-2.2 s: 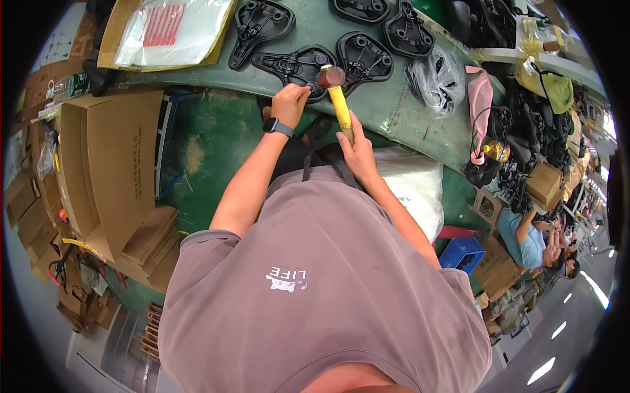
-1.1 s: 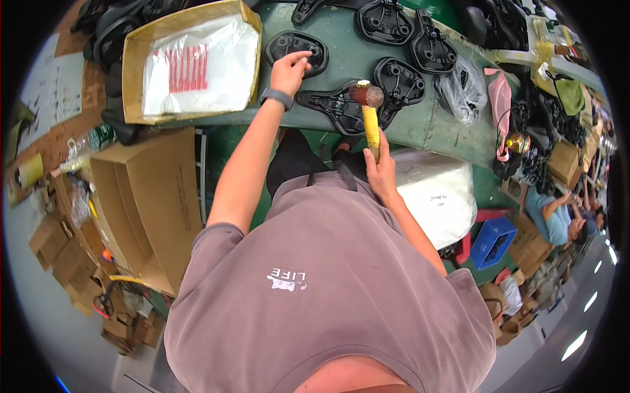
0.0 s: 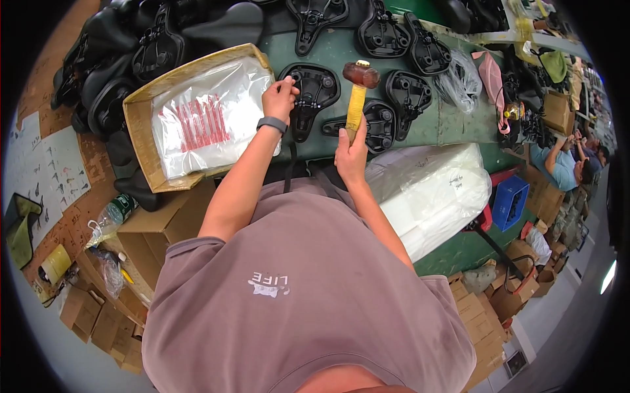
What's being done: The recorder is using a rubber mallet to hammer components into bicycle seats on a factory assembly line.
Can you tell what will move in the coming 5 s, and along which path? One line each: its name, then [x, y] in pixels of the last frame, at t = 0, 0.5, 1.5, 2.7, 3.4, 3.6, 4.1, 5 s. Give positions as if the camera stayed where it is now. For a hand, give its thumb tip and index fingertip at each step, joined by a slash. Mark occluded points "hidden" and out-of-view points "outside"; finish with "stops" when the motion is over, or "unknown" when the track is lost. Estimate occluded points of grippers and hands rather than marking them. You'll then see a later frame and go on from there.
yellow-handled rubber mallet: [357, 98] [329, 97] [381, 48] outside outside [336, 1] outside outside
left hand: [291, 78]/[296, 81] [299, 68]/[297, 65] [334, 10]/[329, 5] outside [310, 1]/outside [294, 1]/outside outside outside
right hand: [341, 130]/[358, 114] [326, 130]/[342, 108] [365, 78]/[380, 65] [352, 25]/[369, 14] [335, 15]/outside [334, 23]/outside [369, 16]/[384, 9] outside

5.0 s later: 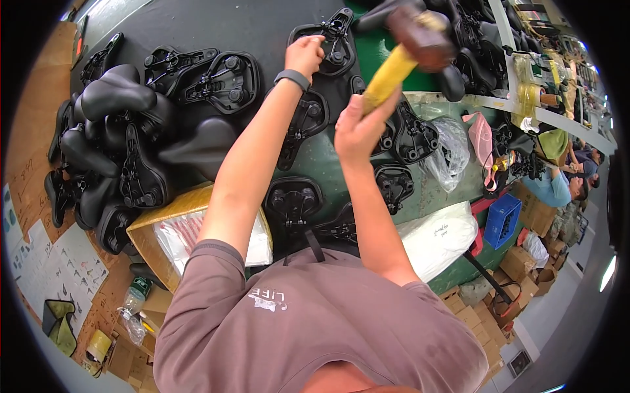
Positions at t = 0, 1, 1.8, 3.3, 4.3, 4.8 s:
yellow-handled rubber mallet: [399, 64] [344, 71] [336, 69] [440, 175] [429, 156] [413, 146]
left hand: [310, 37]/[316, 36] [304, 35]/[304, 25] [306, 44]/[301, 31] [376, 134]/[378, 128] [378, 131]/[370, 123] [359, 153]/[349, 143]
right hand: [341, 94]/[378, 75] [329, 111]/[350, 91] [324, 108]/[346, 86] [428, 203]/[439, 185] [425, 185]/[436, 163] [416, 178]/[426, 155]

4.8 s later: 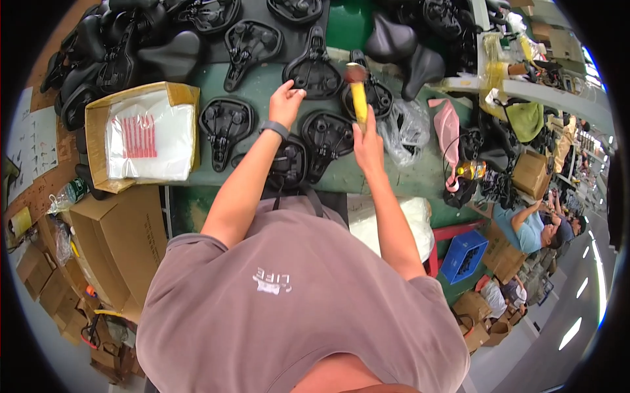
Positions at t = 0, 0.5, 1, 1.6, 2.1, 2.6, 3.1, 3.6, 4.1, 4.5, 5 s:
yellow-handled rubber mallet: [358, 94] [349, 103] [314, 97] [419, 135] [415, 111] [411, 104] [458, 167] [452, 156] [442, 155] [404, 145] [393, 152]
left hand: [302, 90]/[298, 83] [301, 82]/[298, 75] [278, 97]/[272, 90] [384, 102]/[385, 98] [380, 104]/[383, 97] [381, 123]/[381, 116] [403, 148]/[401, 145] [414, 125]/[413, 129] [385, 127]/[391, 128] [359, 110]/[359, 106] [362, 115]/[365, 106]
right hand: [355, 129]/[372, 109] [345, 135]/[361, 115] [327, 127]/[335, 100] [403, 159]/[417, 149] [408, 142]/[418, 126] [406, 138]/[418, 123] [443, 184]/[455, 177] [438, 176]/[447, 166] [425, 176]/[436, 166] [388, 174]/[402, 160] [377, 179]/[392, 164]

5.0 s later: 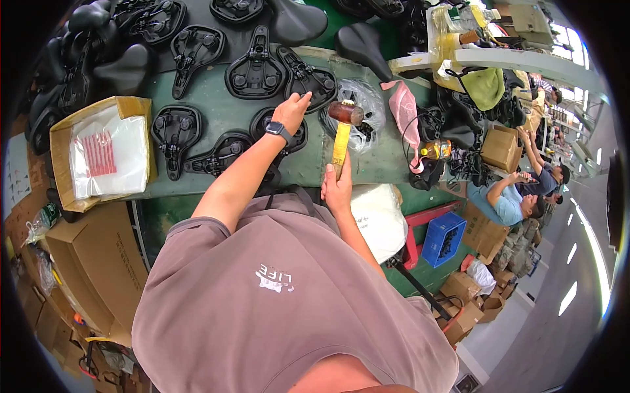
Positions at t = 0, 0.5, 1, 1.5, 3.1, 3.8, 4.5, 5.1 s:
yellow-handled rubber mallet: [343, 135] [337, 102] [337, 141] [349, 133] [333, 168] [322, 149] [325, 153] [297, 142]
handful of small black plugs: hidden hidden [255, 141] [288, 149] hidden hidden hidden hidden
left hand: [308, 103]/[310, 94] [298, 98]/[298, 90] [258, 130]/[263, 125] [292, 144]/[297, 133] [289, 134]/[290, 134] [296, 125]/[295, 121] [261, 135]/[257, 135] [272, 130]/[269, 115]
right hand: [329, 164]/[344, 147] [325, 138]/[346, 117] [332, 165]/[345, 150] [345, 161]/[352, 150] [326, 196]/[336, 185] [316, 181]/[327, 167] [317, 184]/[326, 172] [298, 176]/[308, 158]

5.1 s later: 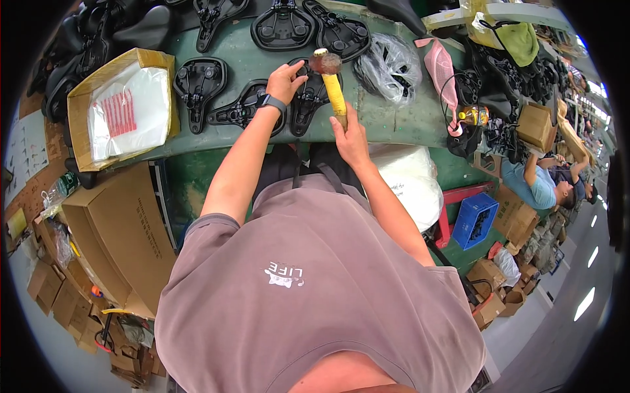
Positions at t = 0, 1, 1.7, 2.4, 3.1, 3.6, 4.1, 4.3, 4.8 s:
yellow-handled rubber mallet: [333, 86] [383, 104] [431, 116] [418, 102] stops
black bicycle seat: [244, 106] [244, 106] [244, 106] [244, 106] [263, 107] [138, 82] [56, 82] stops
black bicycle seat: [309, 90] [309, 90] [309, 90] [309, 90] [309, 78] [70, 42] hidden hidden hidden
black bicycle seat: [200, 87] [200, 87] [200, 87] [200, 87] [200, 87] [200, 87] [201, 77] [195, 79] [72, 39]
black bicycle seat: [282, 24] [282, 24] [282, 24] [282, 24] [282, 24] [282, 24] [282, 24] [287, 26] outside
black bicycle seat: [340, 32] [340, 32] [340, 32] [340, 32] [340, 32] [340, 32] [340, 32] [336, 30] outside
left hand: [305, 77]/[303, 62] [314, 80]/[311, 81] [407, 93]/[406, 89] [300, 109]/[299, 104] [239, 124]/[236, 94] [55, 96]/[46, 105] [211, 93]/[189, 68] [202, 93]/[183, 65] [69, 65]/[52, 67]
right hand: [334, 119]/[344, 102] [371, 126]/[375, 126] [416, 129]/[415, 130] [336, 119]/[342, 116] [303, 98]/[307, 103] [115, 70]/[128, 45] [297, 25]/[338, 5] [304, 30]/[347, 9] outside

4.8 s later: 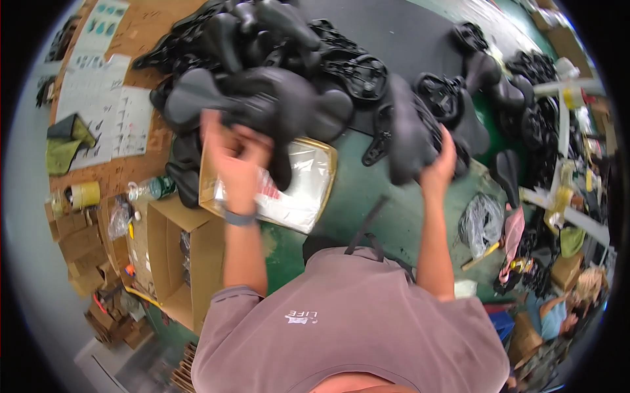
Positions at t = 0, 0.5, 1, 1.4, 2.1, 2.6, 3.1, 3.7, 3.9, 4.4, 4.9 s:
black bicycle seat: [271, 108] [221, 84] [221, 84] hidden hidden hidden hidden hidden hidden hidden hidden
black bicycle seat: [382, 133] [382, 133] [397, 123] [188, 64] hidden hidden hidden hidden hidden hidden hidden
black bicycle seat: [440, 95] [440, 95] [429, 81] outside hidden hidden hidden hidden hidden hidden hidden
black bicycle seat: [471, 128] [471, 128] [471, 128] [471, 128] [463, 132] [459, 136] [368, 193] [402, 193] stops
black bicycle seat: [507, 173] [507, 173] [507, 173] [507, 173] [504, 169] [464, 176] [410, 223] stops
black bicycle seat: [481, 71] [481, 71] [481, 71] [481, 71] [481, 71] [481, 71] [481, 71] [413, 81] [397, 83] [388, 128] [422, 123]
black bicycle seat: hidden [535, 123] [535, 123] [535, 123] [535, 123] [535, 123] [535, 123] [535, 123] [533, 115] [535, 130] [459, 170]
left hand: [260, 140]/[222, 113] [364, 128]/[347, 106] [386, 148]/[376, 125] [188, 86]/[188, 81] [461, 107]/[438, 89] [450, 163]/[455, 155] [367, 234]/[371, 230] [429, 100]/[401, 88] [404, 107]/[373, 94] [379, 159]/[354, 134] [446, 136]/[448, 111]
right hand: [425, 143]/[439, 123] [409, 79]/[422, 66] [424, 90]/[433, 96] [321, 40]/[334, 19] [504, 193]/[520, 178] [461, 203]/[458, 198] [448, 151]/[451, 152] [455, 115]/[466, 104] [517, 109]/[538, 114] [517, 129]/[537, 138] [502, 159]/[504, 155]

